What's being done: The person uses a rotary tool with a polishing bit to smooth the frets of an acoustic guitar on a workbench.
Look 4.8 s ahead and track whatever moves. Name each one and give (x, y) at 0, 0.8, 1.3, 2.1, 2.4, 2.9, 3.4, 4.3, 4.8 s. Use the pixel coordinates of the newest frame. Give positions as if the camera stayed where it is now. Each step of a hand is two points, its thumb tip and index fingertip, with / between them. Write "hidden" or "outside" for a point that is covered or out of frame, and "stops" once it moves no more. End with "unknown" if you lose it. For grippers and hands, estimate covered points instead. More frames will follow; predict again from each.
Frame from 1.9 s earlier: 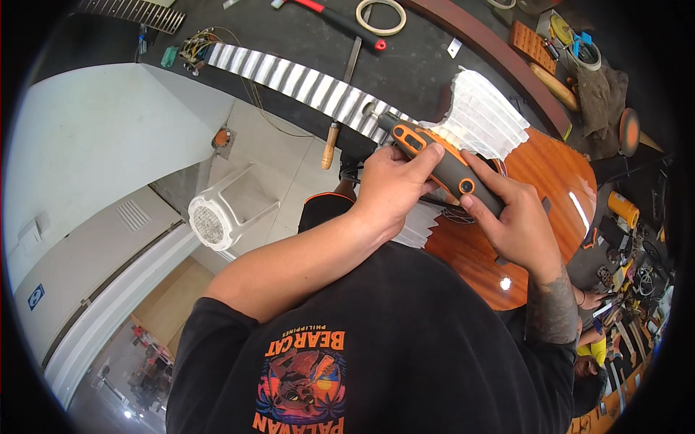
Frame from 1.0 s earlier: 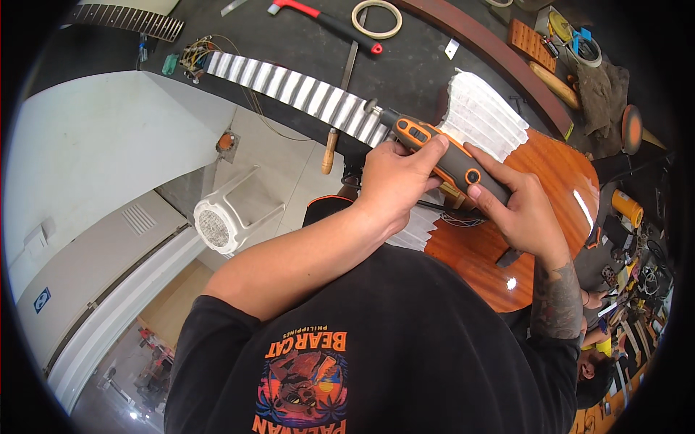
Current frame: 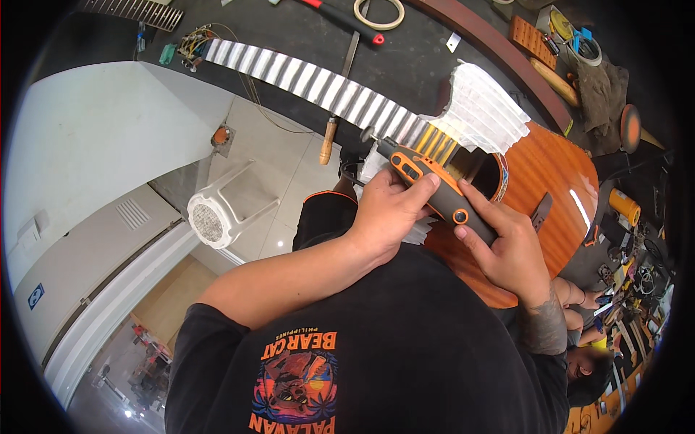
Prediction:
gray and orange rotary tool: (437, 189) (433, 188) (435, 183) (444, 173) (446, 170) (450, 165) (453, 159) (460, 154) (447, 197)
left hand: (432, 173)/(430, 168) (428, 170)/(428, 166) (431, 166)/(430, 163) (438, 155)/(436, 156) (440, 150)/(436, 156) unknown
right hand: (460, 232)/(463, 183) (457, 231)/(460, 182) (461, 226)/(463, 176) (469, 214)/(470, 165) (470, 212)/(472, 161) (474, 205)/(475, 157) (478, 198)/(479, 153) (484, 191)/(482, 152) (470, 239)/(474, 192)

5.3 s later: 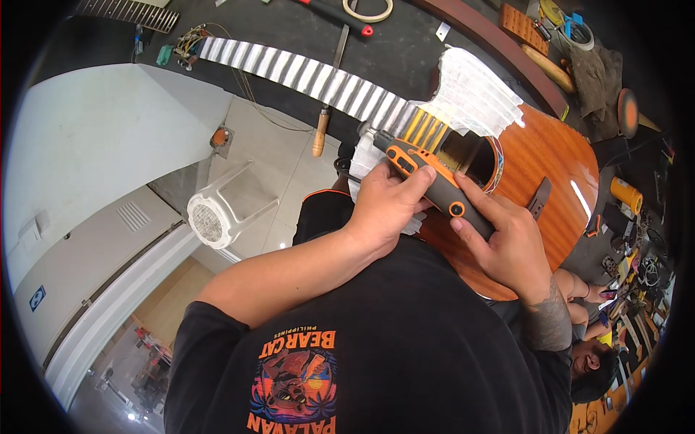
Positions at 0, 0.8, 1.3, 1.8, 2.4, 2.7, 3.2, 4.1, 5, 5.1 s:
gray and orange rotary tool: (431, 182) (436, 175) (440, 171) (443, 165) (447, 164) (440, 172) (447, 162) (454, 151) (458, 146) (458, 145)
left hand: (430, 165)/(427, 161) (434, 158)/(429, 155) (436, 151)/(436, 154) (441, 146)/(439, 150) (444, 145)/(440, 147) (437, 153)/(433, 151) (441, 142)/(437, 147) (446, 132)/(441, 141) (452, 126)/(440, 136) (451, 125)/(440, 136)
right hand: (457, 224)/(459, 176) (463, 216)/(464, 167) (468, 211)/(468, 163) (470, 206)/(472, 158) (475, 202)/(475, 154) (470, 209)/(468, 161) (474, 200)/(474, 152) (481, 188)/(479, 143) (484, 180)/(481, 139) (484, 180)/(482, 139)

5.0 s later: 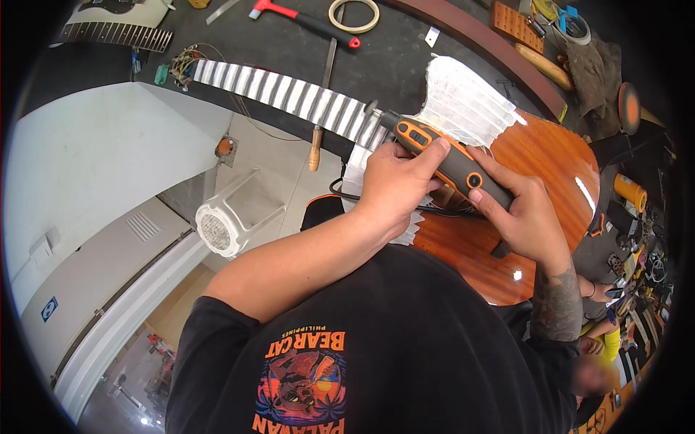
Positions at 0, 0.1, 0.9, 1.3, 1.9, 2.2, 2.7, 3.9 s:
gray and orange rotary tool: (447, 158) (448, 158) (430, 203) (434, 201) (437, 196) (439, 192) (441, 188) (450, 175)
left hand: (440, 139)/(431, 147) (439, 138)/(431, 147) (428, 186)/(425, 180) (432, 185)/(427, 177) (432, 177)/(433, 174) (434, 174)/(434, 171) (436, 169)/(436, 167) (445, 156)/(439, 161)
right hand: (473, 193)/(470, 151) (473, 193)/(472, 150) (458, 243)/(457, 194) (458, 241)/(460, 193) (462, 235)/(464, 188) (464, 232)/(465, 185) (466, 228)/(468, 179) (474, 214)/(475, 167)

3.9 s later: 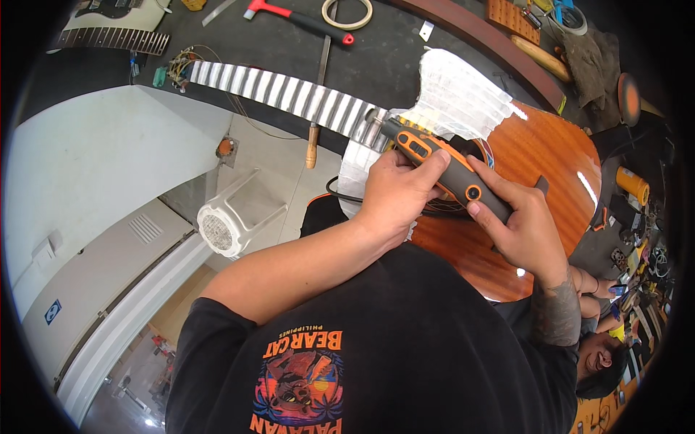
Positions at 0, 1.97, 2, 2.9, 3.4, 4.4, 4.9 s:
gray and orange rotary tool: (446, 168) (436, 183) (435, 184) (451, 161) (453, 173) (444, 194) (446, 188)
left hand: (441, 150)/(436, 155) (430, 165)/(427, 168) (429, 166)/(425, 169) (445, 142)/(441, 150) (449, 158)/(444, 159) (441, 177)/(438, 171) (442, 171)/(440, 166)
right hand: (472, 207)/(472, 160) (466, 217)/(461, 173) (465, 218)/(461, 174) (477, 197)/(473, 155) (480, 212)/(477, 169) (469, 233)/(470, 188) (472, 226)/(472, 180)

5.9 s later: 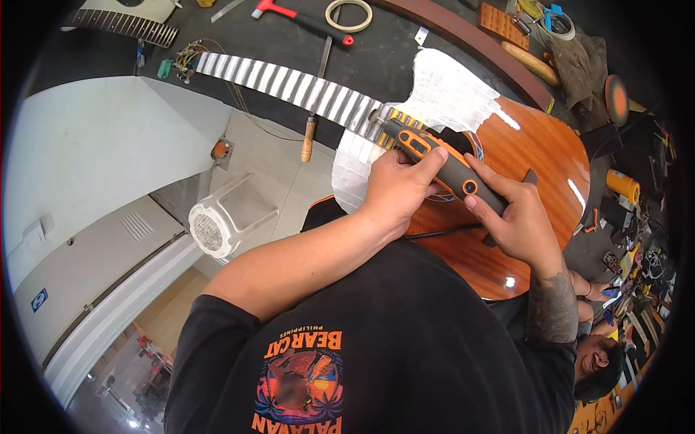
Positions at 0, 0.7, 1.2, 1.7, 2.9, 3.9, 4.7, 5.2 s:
gray and orange rotary tool: (445, 165) (452, 154) (452, 151) (441, 185) (442, 192) (449, 182) (453, 171) (458, 165)
left hand: (440, 146)/(436, 151) (446, 138)/(441, 146) (447, 136)/(442, 144) (435, 168)/(436, 167) (439, 176)/(435, 172) (443, 165)/(440, 162) (449, 153)/(445, 158) (452, 146)/(448, 153)
right hand: (470, 203)/(469, 161) (476, 190)/(473, 153) (478, 187)/(474, 151) (466, 223)/(466, 178) (464, 229)/(466, 184) (472, 217)/(474, 172) (477, 207)/(478, 165) (481, 199)/(480, 161)

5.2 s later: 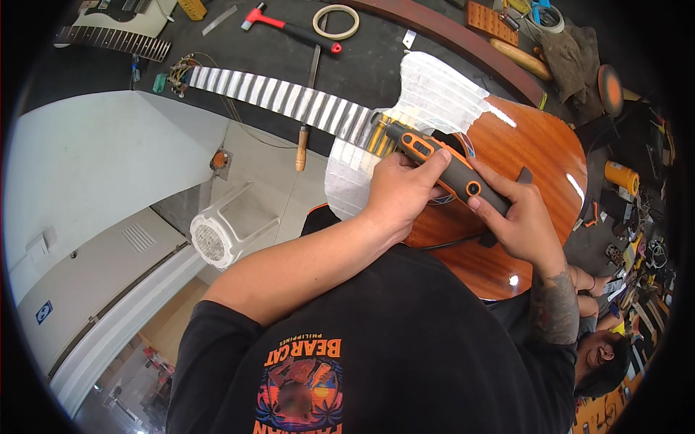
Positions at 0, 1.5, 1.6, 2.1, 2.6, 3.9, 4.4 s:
gray and orange rotary tool: (448, 167) (438, 209) (435, 209) (437, 203) (438, 201) (449, 184) (453, 178)
left hand: (441, 148)/(439, 155) (434, 192)/(433, 185) (432, 193)/(431, 185) (432, 186)/(434, 180) (434, 185)/(432, 179) (443, 168)/(440, 169) (445, 161)/(441, 166)
right hand: (473, 200)/(471, 161) (462, 247)/(463, 199) (460, 246)/(460, 199) (462, 239)/(461, 193) (463, 237)/(461, 192) (474, 220)/(472, 176) (477, 212)/(476, 170)

